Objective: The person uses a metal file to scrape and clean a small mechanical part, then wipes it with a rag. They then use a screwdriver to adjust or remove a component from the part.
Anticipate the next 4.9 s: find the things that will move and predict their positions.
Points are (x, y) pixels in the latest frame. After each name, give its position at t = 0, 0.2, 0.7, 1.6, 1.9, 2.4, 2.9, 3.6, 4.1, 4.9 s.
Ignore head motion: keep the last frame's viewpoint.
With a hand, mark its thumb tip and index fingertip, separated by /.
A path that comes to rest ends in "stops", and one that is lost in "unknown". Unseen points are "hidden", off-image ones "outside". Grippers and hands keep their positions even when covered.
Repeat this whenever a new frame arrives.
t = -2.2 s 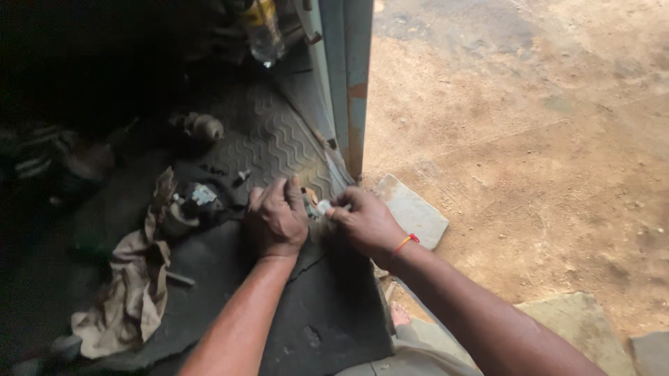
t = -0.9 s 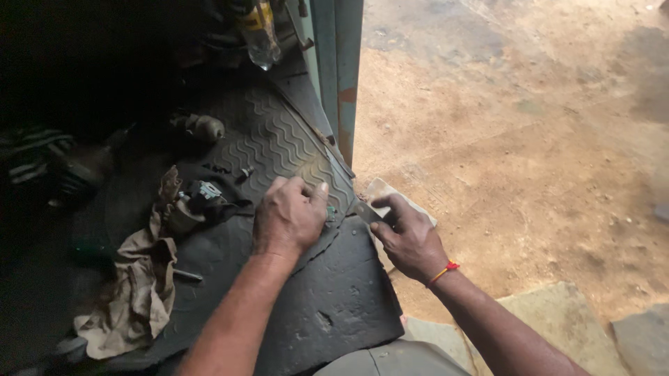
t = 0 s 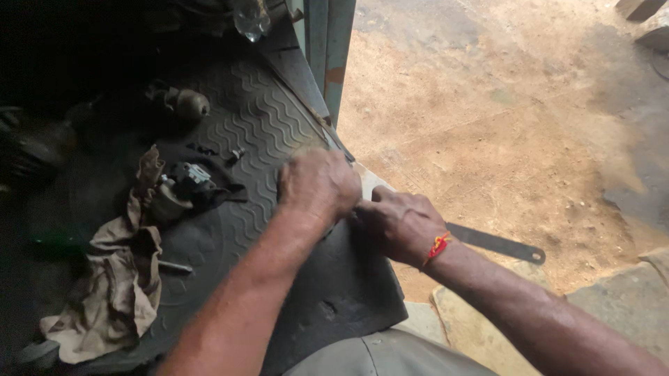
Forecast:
metal part with nozzle and blue base: hidden hidden hidden (329, 199) (283, 225) (279, 242) (274, 261) (277, 230) (277, 266) (283, 217)
flat metal hacksaw blade: (458, 232) (463, 229) (454, 232) (468, 249) (367, 182) (119, 156) (235, 155) stops
beige rag: (110, 287) (110, 287) (110, 287) (110, 287) (110, 287) (110, 287) (55, 267) (64, 259) (38, 297) (38, 297)
dark grey cloth: (221, 188) (221, 188) (221, 188) (221, 188) (221, 188) (221, 188) (221, 188) (221, 188) (156, 194) (368, 86)
left hand: (349, 168)/(331, 175) (321, 172)/(313, 174) (342, 182)/(326, 178) (325, 166)/(315, 180) (278, 214)/(272, 222) (299, 245)/(282, 226) (296, 250)/(284, 226) (304, 231)/(278, 212) (298, 243)/(280, 221) (302, 217)/(284, 210)
right hand: (369, 225)/(357, 211) (371, 219)/(357, 216) (367, 218)/(348, 201) (377, 227)/(361, 211) (364, 191)/(353, 168) (147, 150)/(117, 136) (99, 234)/(80, 207) (103, 268)/(87, 245) (132, 187)/(132, 156) (353, 73)/(351, 65)

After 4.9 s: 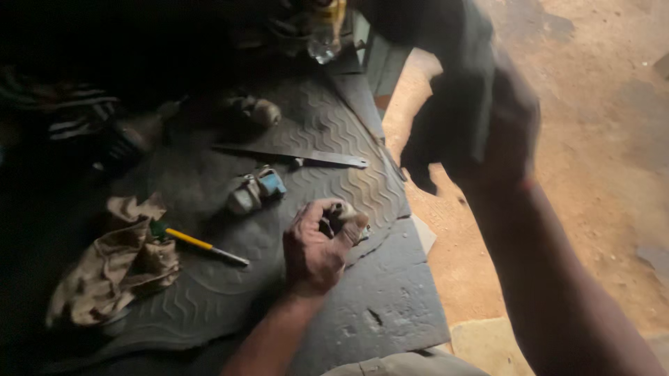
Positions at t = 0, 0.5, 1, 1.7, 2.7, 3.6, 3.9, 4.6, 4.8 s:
metal part with nozzle and blue base: (343, 218) (362, 215) (365, 215) (356, 206) (359, 203) (352, 216) (353, 217) (360, 221) (362, 222)
dark grey cloth: (444, 104) (379, 179) (395, 182) (490, 248) (410, 212) (405, 192) (396, 192) (322, 167) (207, 120)
left hand: (363, 220)/(343, 212) (380, 214)/(357, 203) (385, 216)/(358, 206) (359, 199)/(352, 197) (370, 198)/(352, 195) (367, 209)/(357, 204) (370, 210)/(358, 205) (385, 219)/(365, 203) (385, 217)/(367, 201)
right hand: (446, 90)/(444, 83) (392, 218)/(389, 186) (407, 252)/(400, 210) (508, 239)/(497, 229) (396, 270)/(386, 220) (390, 220)/(383, 201) (383, 205)/(384, 195) (319, 162)/(311, 118) (185, 202)/(164, 171)

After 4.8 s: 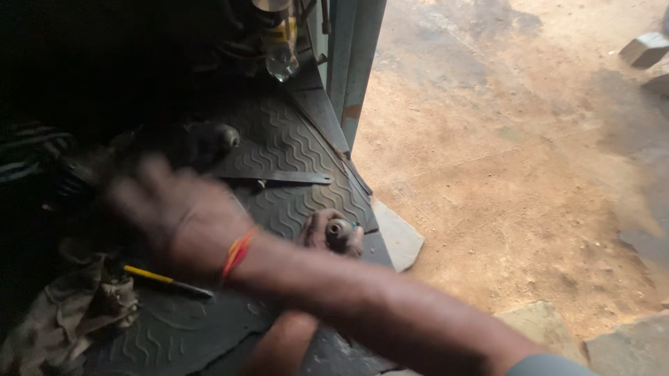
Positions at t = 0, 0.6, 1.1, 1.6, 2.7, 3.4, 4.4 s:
metal part with nozzle and blue base: (339, 232) (343, 225) hidden hidden (364, 224) (363, 226) (370, 237)
beige rag: (73, 308) (73, 308) (308, 230) (186, 207) (196, 199) stops
green and yellow screwdriver: (143, 274) (161, 260) (316, 309) (361, 288) (451, 222) (428, 217) (425, 240)
left hand: (361, 226)/(342, 211) (363, 237)/(342, 211) (361, 240)/(349, 215) (259, 214)/(269, 221) (378, 235)/(364, 206) (377, 237)/(363, 208) (377, 256)/(374, 222)
right hand: (155, 229)/(131, 200) (199, 268)/(194, 244) (373, 340)/(355, 306) (397, 309)/(377, 316) (457, 250)/(450, 224) (441, 250)/(428, 223) (444, 268)/(436, 240)

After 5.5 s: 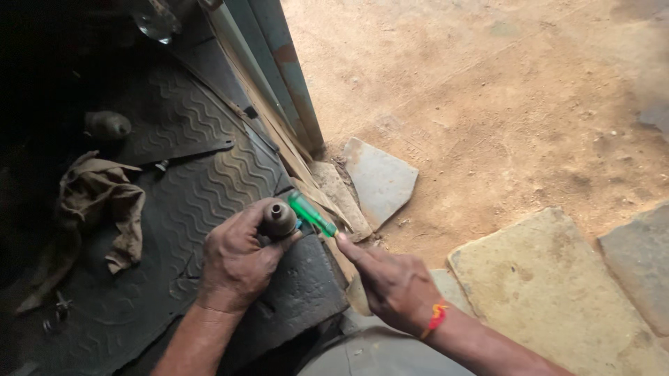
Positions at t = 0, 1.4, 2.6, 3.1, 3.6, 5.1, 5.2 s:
metal part with nozzle and blue base: (279, 219) (262, 237) (263, 231) (269, 226) (269, 222) stops
green and yellow screwdriver: (336, 234) (378, 233) (389, 242) (381, 242) (383, 255) (361, 271) (385, 291)
left hand: (296, 235)/(280, 200) (284, 247)/(255, 214) (282, 242)/(258, 209) (284, 236)/(261, 204) stops
right hand: (362, 271)/(341, 236) (318, 233)/(317, 227) (318, 237)/(321, 233) (315, 231)/(321, 229) (325, 243)/(327, 237) (324, 258)/(322, 253) (337, 265)/(335, 263)

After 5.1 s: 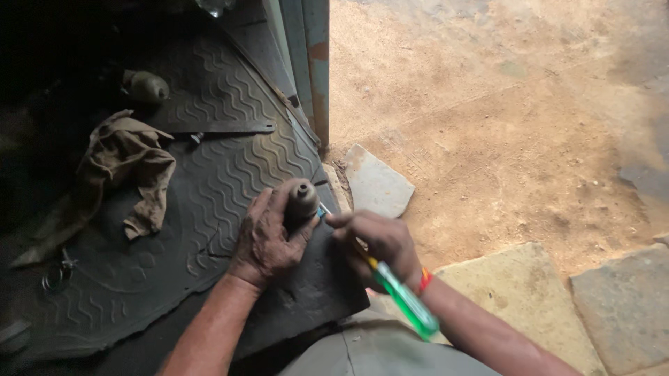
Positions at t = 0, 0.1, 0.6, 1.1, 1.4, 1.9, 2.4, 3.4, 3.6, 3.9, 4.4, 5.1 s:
metal part with nozzle and blue base: (303, 200) (303, 204) (305, 201) (307, 200) (305, 200) (301, 199) (296, 199) (316, 201) stops
flat metal hacksaw blade: (209, 129) (209, 129) (209, 129) (209, 129) (209, 129) (202, 135) (206, 116) (326, 180) (331, 195) (347, 192) (351, 180) (330, 179)
green and yellow screwdriver: (377, 267) (398, 289) (408, 288) (420, 286) (196, 142) (105, 216) stops
left hand: (314, 218)/(301, 181) (315, 218)/(300, 184) (315, 218)/(302, 184) (318, 218)/(300, 181) (312, 222)/(300, 184) (307, 218)/(297, 187) (305, 218)/(293, 184) (328, 218)/(316, 186) (326, 216)/(315, 182) stops
right hand: (349, 248)/(350, 243) (361, 257)/(360, 254) (366, 259)/(369, 262) (363, 266)/(363, 258) (206, 194)/(199, 146) (198, 133)/(214, 117) (230, 122)/(222, 114) (346, 224)/(339, 182) (360, 242)/(351, 202) (355, 223)/(350, 184) (369, 233)/(363, 195) (342, 227)/(336, 187)

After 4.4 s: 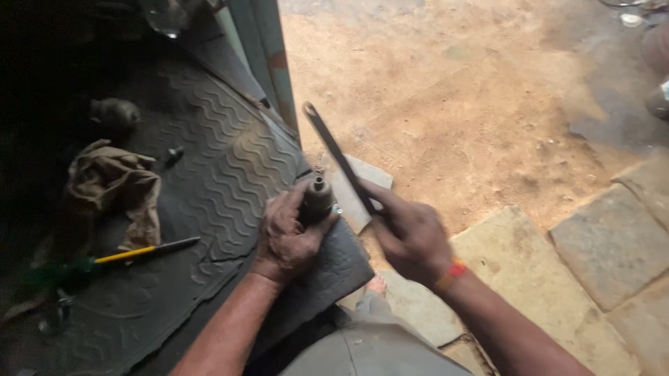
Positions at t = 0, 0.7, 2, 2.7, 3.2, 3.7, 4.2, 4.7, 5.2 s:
flat metal hacksaw blade: (348, 174) (327, 178) (442, 230) (408, 272) (400, 264) (406, 264) (405, 273) (481, 272) outside
right hand: (377, 221)/(364, 185) (349, 221)/(337, 183) (446, 223)/(415, 200) (368, 225)/(354, 184) (358, 208)/(342, 175) (363, 206)/(352, 176) (354, 218)/(336, 186) (487, 283)/(489, 273) outside

